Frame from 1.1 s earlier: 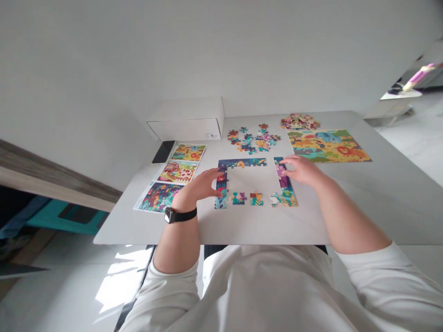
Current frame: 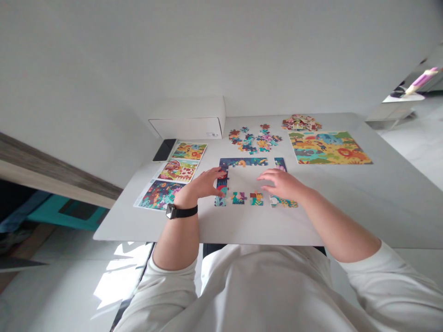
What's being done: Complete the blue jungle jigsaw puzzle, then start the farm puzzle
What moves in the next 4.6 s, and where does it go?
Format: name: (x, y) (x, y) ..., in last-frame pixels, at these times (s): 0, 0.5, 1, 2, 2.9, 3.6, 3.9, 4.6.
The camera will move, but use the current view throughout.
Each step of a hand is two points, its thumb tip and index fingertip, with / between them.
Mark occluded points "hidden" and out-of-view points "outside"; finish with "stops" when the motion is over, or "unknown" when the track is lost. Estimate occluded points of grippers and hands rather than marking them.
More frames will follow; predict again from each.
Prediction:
left hand: (224, 196)/(227, 175) (226, 183)/(226, 171) (230, 176)/(232, 169) (239, 182)/(243, 176) stops
right hand: (262, 187)/(255, 183) (250, 205)/(243, 204) (254, 207)/(244, 202) (248, 143)/(245, 139) (257, 135)/(257, 134) (244, 152)/(243, 146) (249, 145)/(249, 142) (242, 150)/(236, 144)

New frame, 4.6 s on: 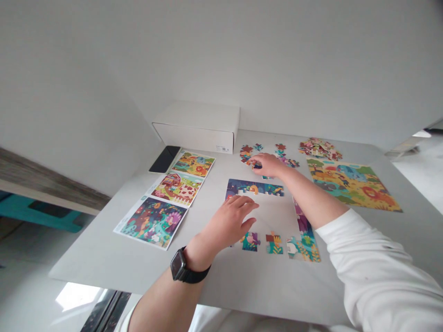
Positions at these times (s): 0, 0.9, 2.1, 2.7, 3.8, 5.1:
right hand: (254, 170)/(248, 162) (257, 158)/(257, 154) (262, 159)/(252, 157) (262, 157)/(253, 150) (284, 162)/(274, 163) (286, 161)/(284, 159)

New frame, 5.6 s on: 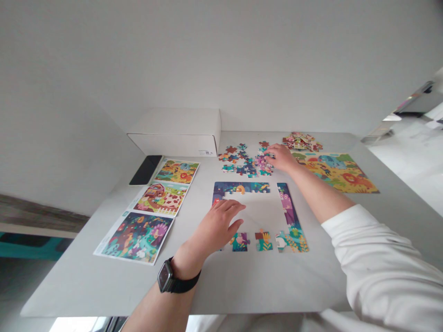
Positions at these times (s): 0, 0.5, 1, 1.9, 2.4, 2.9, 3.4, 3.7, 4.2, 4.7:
left hand: (240, 219)/(247, 209) (246, 184)/(251, 177) (263, 167)/(262, 160) (257, 161)/(252, 159) (256, 160)/(251, 155) (256, 162)/(253, 157) (244, 161)/(247, 151) (232, 168)/(236, 156) (233, 195)/(234, 183) (226, 194)/(229, 180)
right hand: (266, 156)/(263, 155) (287, 164)/(277, 162) (281, 166)/(278, 162) (276, 168)/(274, 166) (276, 168)/(273, 167) (275, 168)/(273, 166) (276, 168)/(273, 164) (277, 165)/(273, 165) (279, 164)/(274, 163) (259, 164)/(260, 157)

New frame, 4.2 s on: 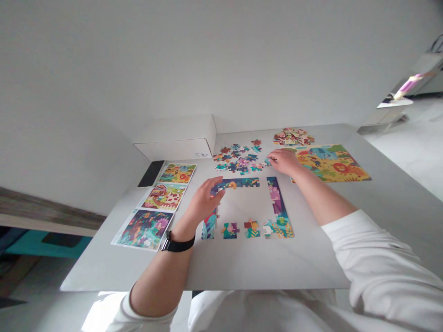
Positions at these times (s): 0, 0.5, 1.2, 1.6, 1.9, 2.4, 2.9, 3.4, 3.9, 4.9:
dark blue edge puzzle piece: hidden hidden (274, 164) (273, 164) (270, 167) (265, 174) (264, 178) stops
navy and teal puzzle piece: (268, 161) hidden hidden hidden hidden (277, 157) stops
left hand: (223, 190)/(224, 179) (217, 189)/(219, 177) (228, 193)/(232, 185) (241, 203)/(243, 190) (243, 204)/(245, 188) (242, 203)/(242, 189) (240, 203)/(240, 188) (239, 203)/(239, 187) (238, 204)/(239, 188) (214, 213)/(213, 189)
right hand: (269, 160)/(266, 159) (252, 161)/(253, 155) (275, 163)/(278, 161) (274, 161)/(275, 163) (272, 169)/(273, 162) (267, 179)/(266, 172) (264, 183)/(259, 178) (264, 183)/(259, 178) (266, 183)/(260, 180) (268, 183)/(260, 184)

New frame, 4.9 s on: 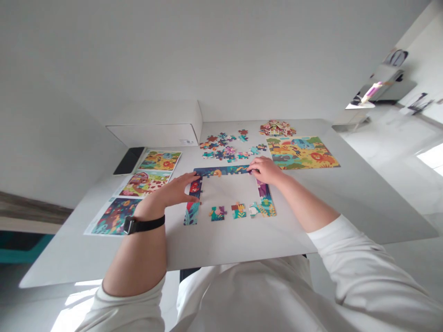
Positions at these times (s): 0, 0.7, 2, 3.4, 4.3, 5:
left hand: (200, 200)/(199, 177) (201, 198)/(201, 179) (212, 161)/(218, 157) (207, 160)/(210, 160) (207, 162)/(212, 159) (213, 164)/(214, 151)
right hand: (253, 171)/(246, 172) (245, 175)/(242, 171) (234, 157)/(226, 153) (237, 159)/(231, 159) stops

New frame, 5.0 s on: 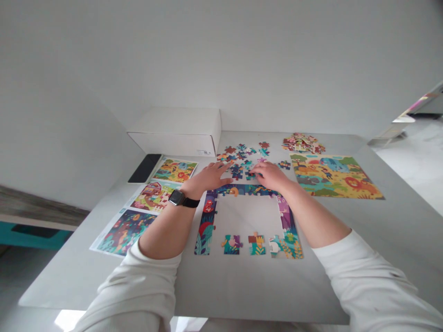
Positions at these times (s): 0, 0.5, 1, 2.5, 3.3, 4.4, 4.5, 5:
teal patterned puzzle piece: hidden hidden (244, 145) (265, 208) (261, 221) (262, 218) (263, 217) (255, 228)
orange patterned puzzle piece: hidden (223, 165) (213, 159) (253, 206) (247, 211) (246, 206) (237, 201) (202, 207)
left hand: (230, 179)/(231, 164) (222, 170)/(226, 160) (211, 159)/(213, 158) (253, 212)/(253, 207) (248, 216)/(249, 209) (249, 214)/(249, 208) (239, 207)/(238, 200) (213, 212)/(213, 205)
right hand: (257, 175)/(249, 174) (260, 162)/(254, 159) (241, 149)/(243, 146) (264, 216)/(264, 203) (269, 228)/(259, 219) (270, 226)/(262, 215) (270, 226)/(263, 215) (262, 237)/(254, 227)

